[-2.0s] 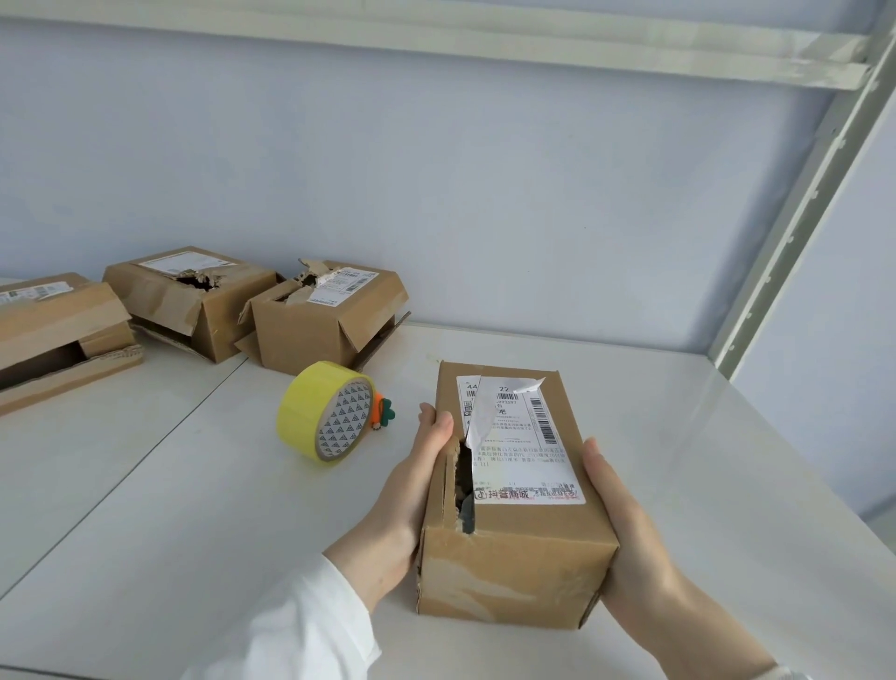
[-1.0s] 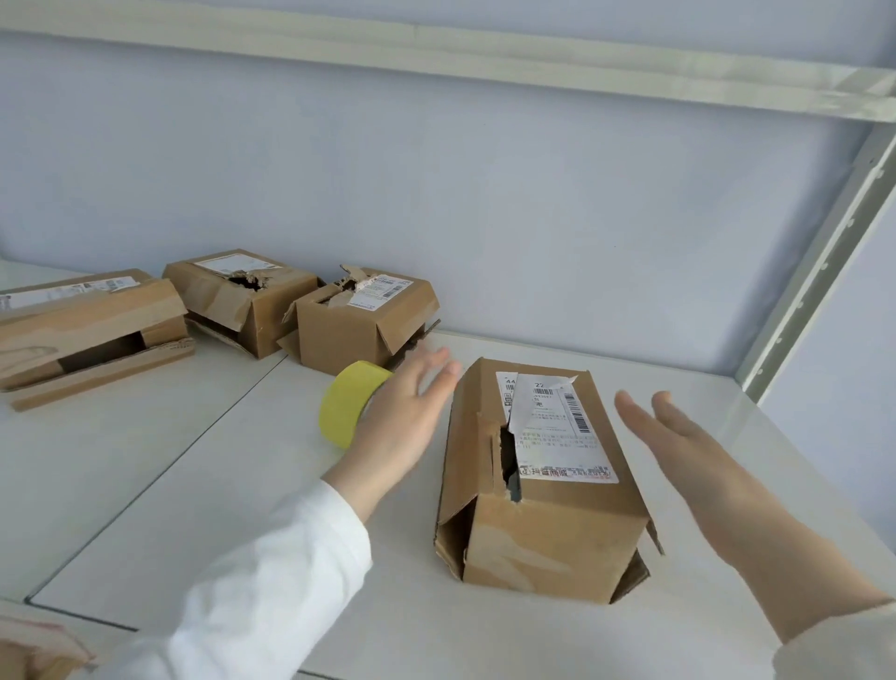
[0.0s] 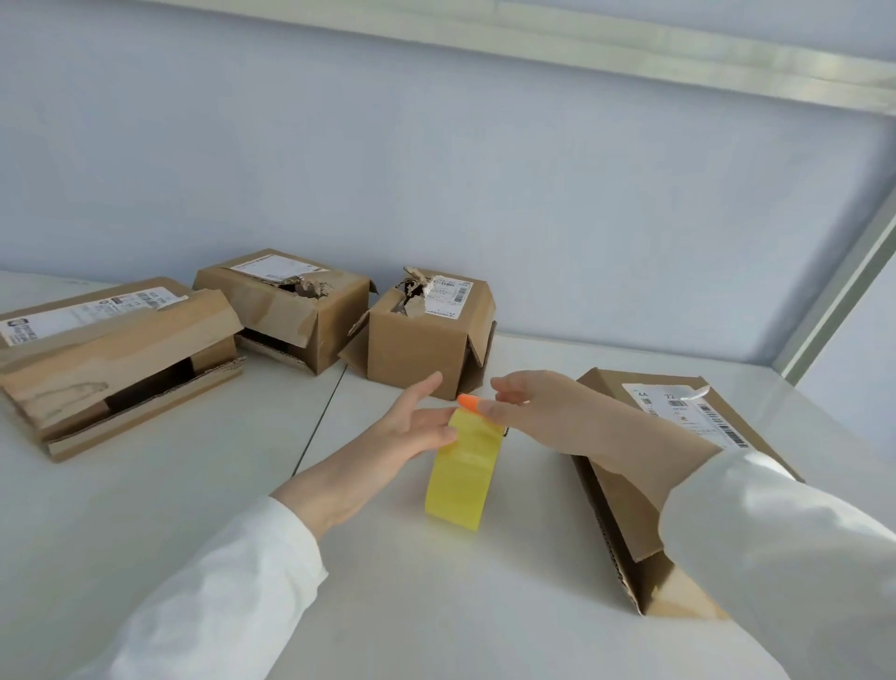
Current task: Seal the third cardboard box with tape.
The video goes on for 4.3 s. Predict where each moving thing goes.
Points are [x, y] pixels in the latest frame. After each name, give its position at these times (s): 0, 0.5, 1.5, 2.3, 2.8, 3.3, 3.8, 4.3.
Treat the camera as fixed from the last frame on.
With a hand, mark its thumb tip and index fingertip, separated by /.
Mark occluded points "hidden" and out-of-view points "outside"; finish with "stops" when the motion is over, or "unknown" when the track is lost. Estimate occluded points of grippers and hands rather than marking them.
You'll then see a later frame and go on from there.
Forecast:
cardboard box with a torn slit and white label: [665, 484] [665, 484] [684, 506] [703, 515] [694, 473] [672, 470] [696, 466] [709, 484]
yellow tape roll: [465, 467] [470, 448] [484, 422] [484, 422] [484, 422] [484, 422] [484, 422] [483, 430]
orange carrot-shaped cutter: [472, 404] [506, 415] stops
left hand: [477, 438]/[449, 373] [480, 376]/[469, 364] [633, 394]/[620, 364] [654, 427]/[601, 406] [622, 378]/[581, 368] [572, 391]/[539, 372] [675, 468]/[624, 444] [497, 350]/[477, 351]
right hand: [466, 394]/[488, 375] [650, 336]/[635, 317] [670, 455]/[668, 373] [791, 506]/[853, 469] [795, 448]/[752, 454] [800, 409]/[797, 416] [726, 422]/[696, 454] [583, 334]/[570, 316]

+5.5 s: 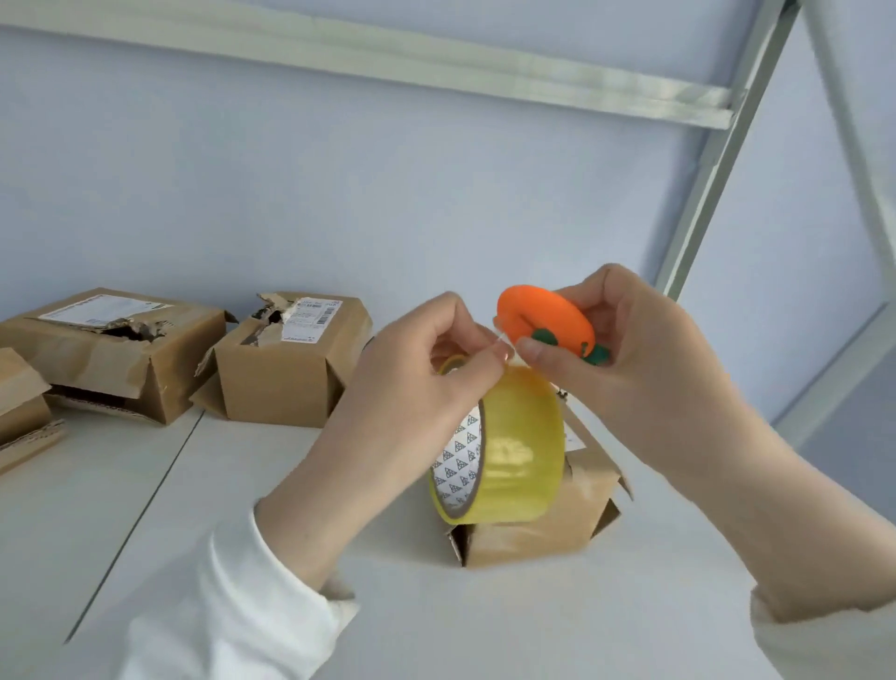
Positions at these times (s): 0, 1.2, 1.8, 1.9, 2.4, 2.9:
yellow tape roll: [498, 442] [662, 402] [643, 405] [642, 398] [657, 365] [659, 369]
orange carrot-shaped cutter: [549, 322] [697, 477] [681, 503] stops
left hand: [514, 350]/[498, 365] [645, 299]/[645, 304] [637, 320]/[625, 316] [649, 308]/[622, 310] [721, 260]/[653, 205] [711, 256]/[700, 266]
right hand: [508, 337]/[535, 315] [681, 443]/[678, 465] [658, 291]/[642, 304] [654, 287]/[648, 300] [638, 240]/[631, 254] [672, 355]/[710, 250]

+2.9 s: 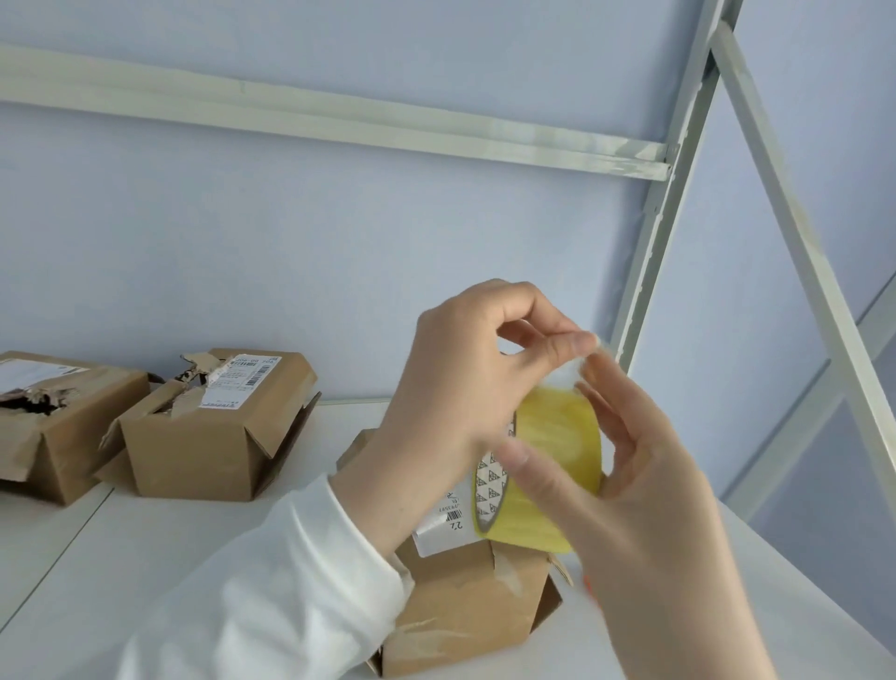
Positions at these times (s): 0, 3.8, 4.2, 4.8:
yellow tape roll: [539, 470] hidden hidden outside

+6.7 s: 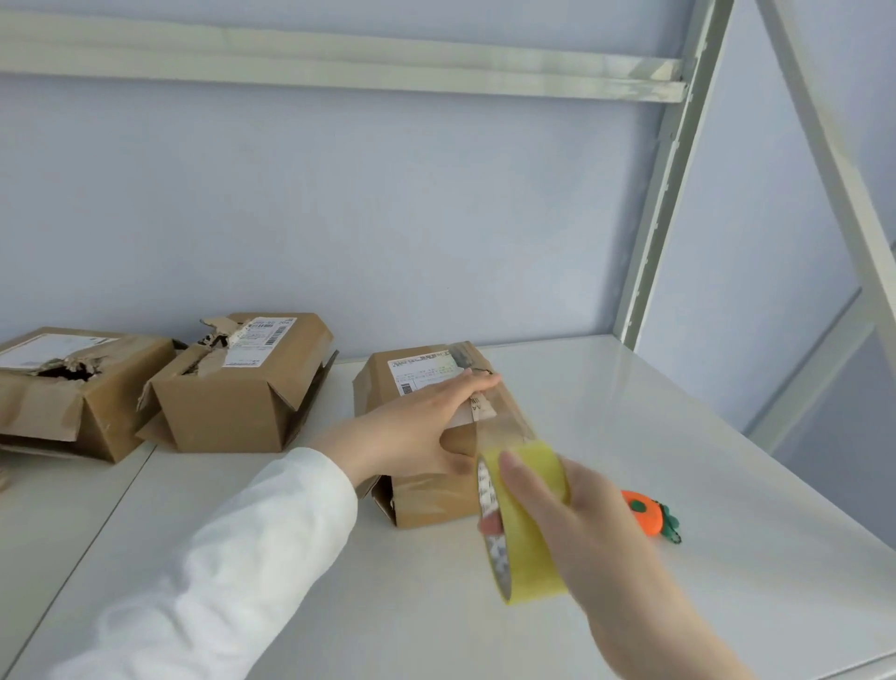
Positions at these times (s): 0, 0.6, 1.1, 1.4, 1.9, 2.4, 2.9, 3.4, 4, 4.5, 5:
yellow tape roll: [525, 522] [549, 466] [549, 528] [545, 560] [536, 560] [541, 545] [532, 551] [534, 549] [533, 547] [531, 564] [477, 595]
orange carrot-shaped cutter: [645, 515] [645, 515] [645, 515] [645, 515] [645, 515] [622, 511] [558, 418] [513, 438] [512, 441] [541, 396] [477, 463]
left hand: [483, 463]/[505, 371] [486, 471]/[477, 353] [494, 467]/[490, 361] [497, 468]/[494, 368] [500, 440]/[495, 375] [499, 413]/[483, 421] [503, 477]/[513, 479] [511, 464]/[502, 478] [501, 460]/[500, 478] [503, 473]/[506, 487] [469, 505]/[462, 530]
right hand: [505, 439]/[491, 478] [537, 377]/[514, 425] [541, 448]/[520, 480] [535, 493]/[522, 522] [518, 498]/[501, 521] [608, 499]/[612, 469] [553, 424]/[546, 414] [509, 472]/[507, 447] [506, 473]/[509, 451] [533, 413]/[525, 400] [465, 507]/[464, 476]

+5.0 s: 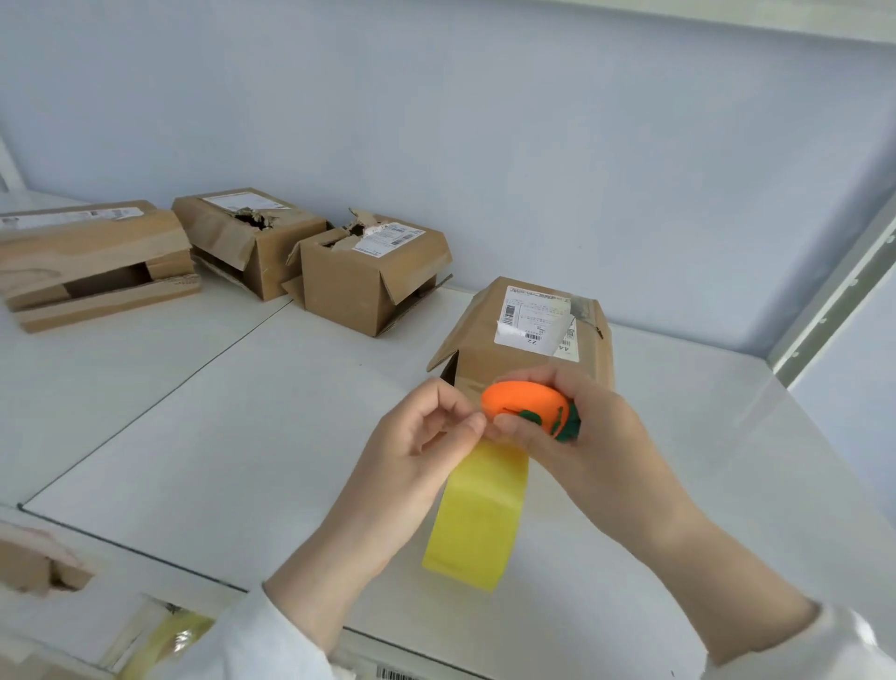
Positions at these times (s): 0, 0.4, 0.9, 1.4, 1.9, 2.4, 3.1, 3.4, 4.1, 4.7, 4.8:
cardboard box with a torn slit and white label: [529, 353] [529, 353] [529, 353] [529, 353] [527, 357] [541, 387] [522, 403] [523, 402] [532, 403] stops
yellow tape roll: [476, 508] [397, 469] [287, 412] [299, 349] stops
orange carrot-shaped cutter: [529, 408] [412, 361] [330, 343] [347, 343] stops
left hand: [492, 416]/[478, 436] [372, 429]/[334, 331] [272, 359]/[277, 313] [388, 328]/[438, 291] [552, 398]/[554, 370] [559, 398]/[588, 343] [542, 407]/[569, 361] [515, 413]/[541, 361] [458, 310]/[458, 287] [472, 333]/[448, 294] [482, 334]/[451, 289]
right hand: [487, 415]/[495, 385] [373, 358]/[385, 330] [287, 313]/[294, 307] [519, 346]/[509, 333] [569, 376]/[570, 345] [603, 358]/[589, 321] [567, 398]/[555, 362] [594, 411]/[579, 366] [594, 352]/[611, 329] [600, 372]/[618, 347] [597, 363]/[619, 348]

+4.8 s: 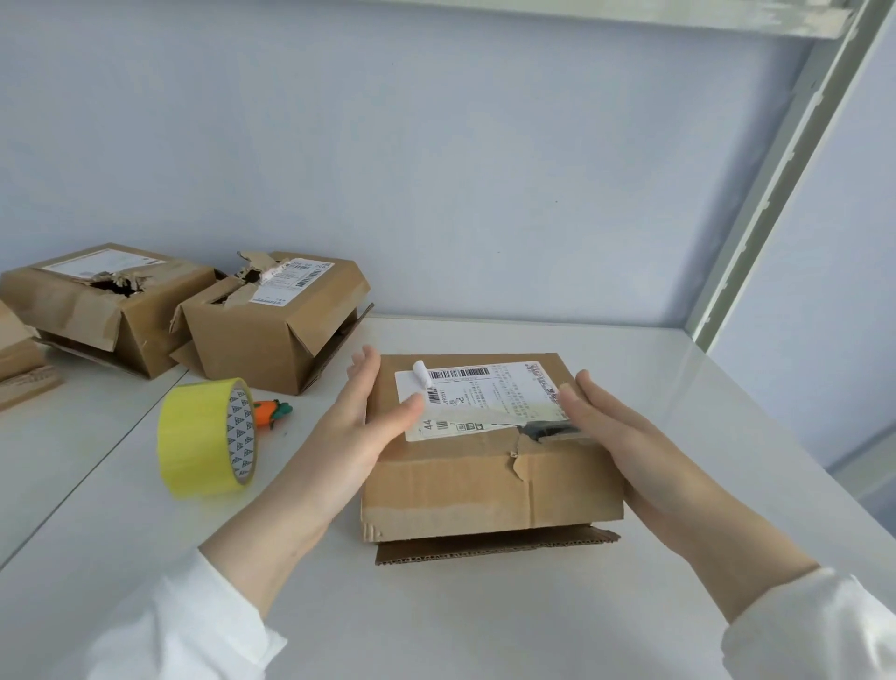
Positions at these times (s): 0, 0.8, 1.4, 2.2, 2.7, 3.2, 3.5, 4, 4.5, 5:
cardboard box with a torn slit and white label: [491, 453] [479, 408] [478, 483] [488, 486] [491, 496] [481, 492] [412, 492] stops
yellow tape roll: [206, 437] [206, 437] [206, 437] [206, 437] [206, 437] [206, 437] [230, 442] [180, 519] [178, 539] [167, 364]
orange carrot-shaped cutter: [269, 412] [269, 412] [269, 412] [269, 412] [269, 412] [269, 412] [269, 412] [287, 409] [270, 424] [520, 212]
left hand: [420, 384]/[377, 333] [382, 366]/[371, 303] [415, 393]/[405, 368] [492, 419]/[488, 349] [495, 423]/[488, 351] [477, 392]/[480, 339] [252, 327]/[264, 306] [139, 558]/[124, 386] [137, 448]/[112, 449] [213, 184]/[117, 200]
right hand: [550, 392]/[565, 361] [643, 451]/[606, 339] [587, 355]/[607, 358] [494, 404]/[504, 341] [487, 397]/[493, 350] [514, 370]/[502, 329] [478, 246]/[467, 190] [167, 402]/[213, 342] [101, 440]/[110, 430] [409, 127]/[391, 176]

